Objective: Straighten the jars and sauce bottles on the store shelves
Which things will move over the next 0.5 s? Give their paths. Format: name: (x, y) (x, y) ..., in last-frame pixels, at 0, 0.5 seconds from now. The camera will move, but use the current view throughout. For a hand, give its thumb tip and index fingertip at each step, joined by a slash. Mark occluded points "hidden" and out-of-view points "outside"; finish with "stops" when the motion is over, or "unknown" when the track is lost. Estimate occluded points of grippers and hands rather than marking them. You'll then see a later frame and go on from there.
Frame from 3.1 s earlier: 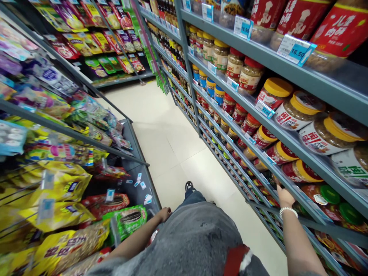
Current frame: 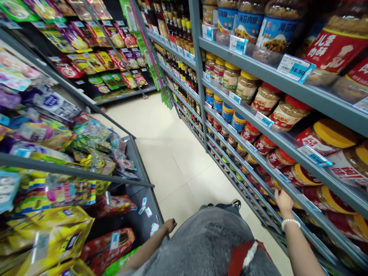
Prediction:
right hand: (275, 189)/(282, 192) (271, 184)/(276, 186)

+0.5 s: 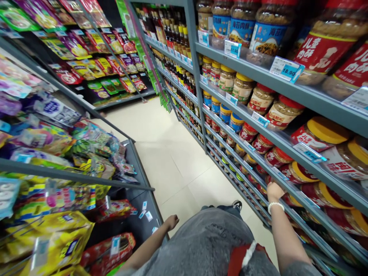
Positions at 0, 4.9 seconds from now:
left hand: (178, 220)/(177, 221) (178, 171)/(178, 171)
right hand: (271, 183)/(276, 185) (253, 161)/(259, 164)

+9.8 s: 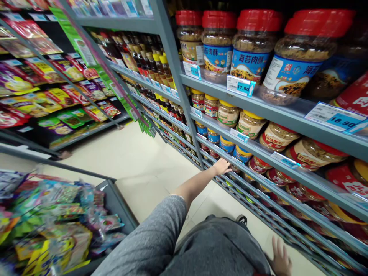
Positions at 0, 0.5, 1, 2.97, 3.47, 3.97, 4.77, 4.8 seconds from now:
left hand: (232, 171)/(231, 163) (239, 167)/(237, 163) (227, 172)/(230, 165) (214, 172)/(214, 164) (224, 158)/(224, 161) (222, 156)/(223, 158) stops

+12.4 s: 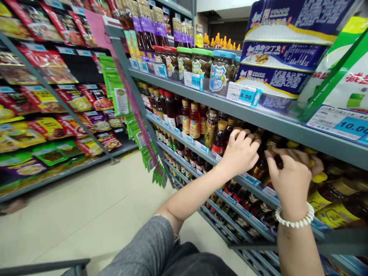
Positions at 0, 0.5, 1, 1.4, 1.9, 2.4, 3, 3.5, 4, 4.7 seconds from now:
dark sauce bottle with red label and gold cap: (220, 138) (220, 138) (220, 138) (218, 139) (217, 140) (215, 141) (209, 141) (207, 140) (210, 133) (210, 133)
dark sauce bottle with red label and gold cap: hidden hidden hidden (233, 154) (234, 150) (226, 144) (216, 138) (216, 136) (211, 135) (211, 135)
amber oil bottle with gold cap: (271, 170) (263, 162) (263, 161) (263, 162) (264, 162) hidden hidden hidden hidden hidden
left hand: (257, 149)/(257, 141) (259, 147)/(255, 140) (258, 147)/(257, 139) (245, 133)/(238, 126) (238, 136)/(245, 131) (226, 122)/(220, 116) (223, 124)/(225, 120) (215, 123)/(224, 122) (203, 116)/(213, 109) (175, 109)/(178, 100)
right hand: (269, 153)/(271, 152) (268, 153)/(272, 152) (269, 154)/(276, 154) (270, 155)/(275, 155) (268, 154)/(274, 153) (233, 138)/(248, 136) (218, 126)/(241, 133) (222, 122)/(244, 131) unknown

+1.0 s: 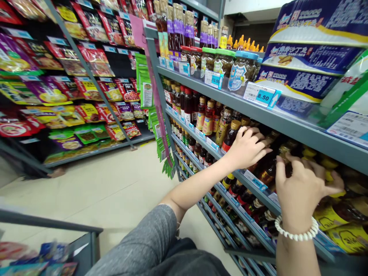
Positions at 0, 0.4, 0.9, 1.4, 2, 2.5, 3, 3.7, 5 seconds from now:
dark sauce bottle with red label and gold cap: (231, 136) (230, 137) (228, 138) (227, 140) (222, 140) (219, 138) (222, 131) stops
dark sauce bottle with red label and gold cap: hidden (242, 155) (244, 151) (237, 143) (227, 137) (228, 135) (223, 133) stops
left hand: (270, 151)/(269, 143) (257, 135)/(251, 127) (250, 137)/(258, 133) (240, 122)/(235, 116) (236, 123)/(239, 120) (229, 122)/(237, 122) (217, 114)/(229, 109) (193, 105)/(197, 97) (198, 119)/(195, 111)
right hand: (281, 159)/(288, 160) (281, 159)/(287, 161) (279, 158)/(286, 159) (244, 138)/(261, 138) (232, 125)/(253, 134) (235, 122)/(256, 134) unknown

